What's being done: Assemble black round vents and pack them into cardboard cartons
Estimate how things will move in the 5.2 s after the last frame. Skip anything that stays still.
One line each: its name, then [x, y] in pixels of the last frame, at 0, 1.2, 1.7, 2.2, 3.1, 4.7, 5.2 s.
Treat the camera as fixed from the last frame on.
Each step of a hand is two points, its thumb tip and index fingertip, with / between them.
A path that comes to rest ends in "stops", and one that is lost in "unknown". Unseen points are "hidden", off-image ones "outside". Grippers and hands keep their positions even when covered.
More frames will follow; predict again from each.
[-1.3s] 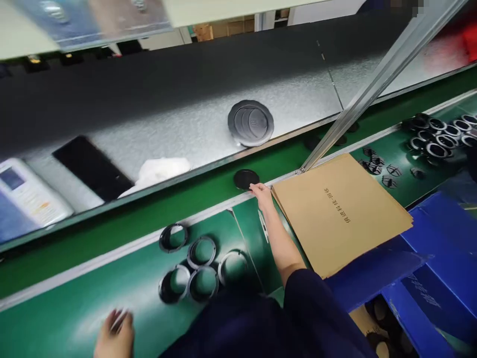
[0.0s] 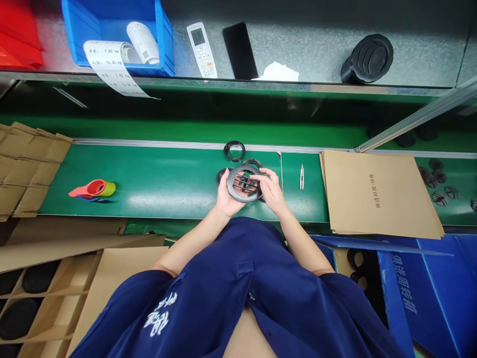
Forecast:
black round louvered vent: [245, 183] [269, 187] [273, 192] [244, 191] outside hidden hidden
left hand: [229, 169]/[244, 172] [224, 194]/[230, 196] [233, 192]/[234, 196] [240, 215]/[229, 187] outside unknown
right hand: [263, 181]/[252, 178] [260, 187]/[269, 172] [275, 196]/[268, 193] [246, 187]/[247, 175] [143, 302]/[158, 288] [327, 141]/[327, 140] [353, 131]/[353, 131]

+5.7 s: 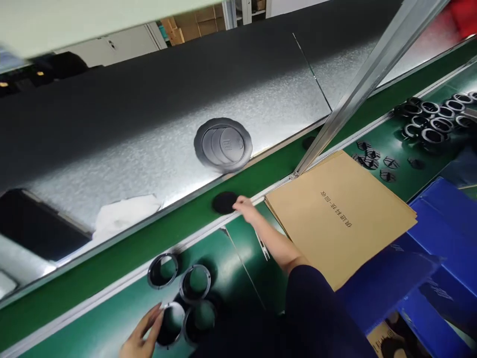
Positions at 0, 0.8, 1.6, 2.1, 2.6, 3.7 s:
black round louvered vent: [225, 203] outside outside [196, 348] [202, 339] outside
left hand: [165, 313]/[163, 307] outside outside outside outside outside
right hand: [231, 205]/[237, 206] outside outside outside/[189, 330] [194, 357]/[195, 319] outside

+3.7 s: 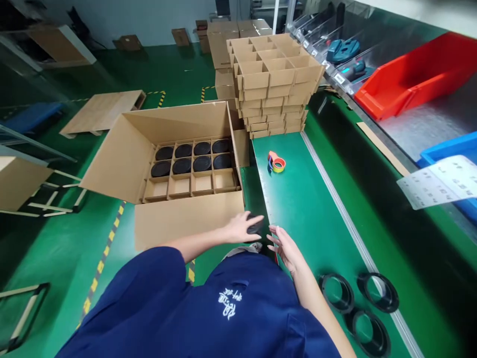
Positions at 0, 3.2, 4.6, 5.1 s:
black round louvered vent: [256, 229] hidden [226, 178] [226, 178]
black round louvered vent: hidden outside [397, 346] [351, 319]
left hand: [259, 239]/[262, 218] [379, 311]/[368, 292] [396, 304]/[413, 347] [363, 297]/[366, 315]
right hand: [276, 228]/[271, 229] outside outside/[412, 351] [329, 322]/[364, 310]

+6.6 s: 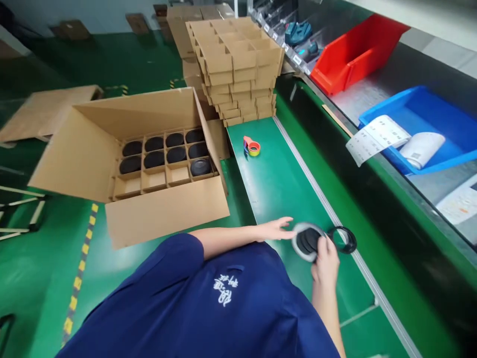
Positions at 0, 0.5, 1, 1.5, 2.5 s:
black round louvered vent: [308, 242] [257, 194] [266, 196] [292, 209] [301, 220]
left hand: [292, 231]/[291, 220] [247, 182]/[253, 190] [258, 182]/[263, 187] [292, 200]/[295, 195] [298, 204]/[306, 199]
right hand: [321, 237]/[320, 232] [270, 190]/[266, 190] [276, 196]/[273, 195] [303, 212]/[298, 205] [299, 220]/[299, 216]

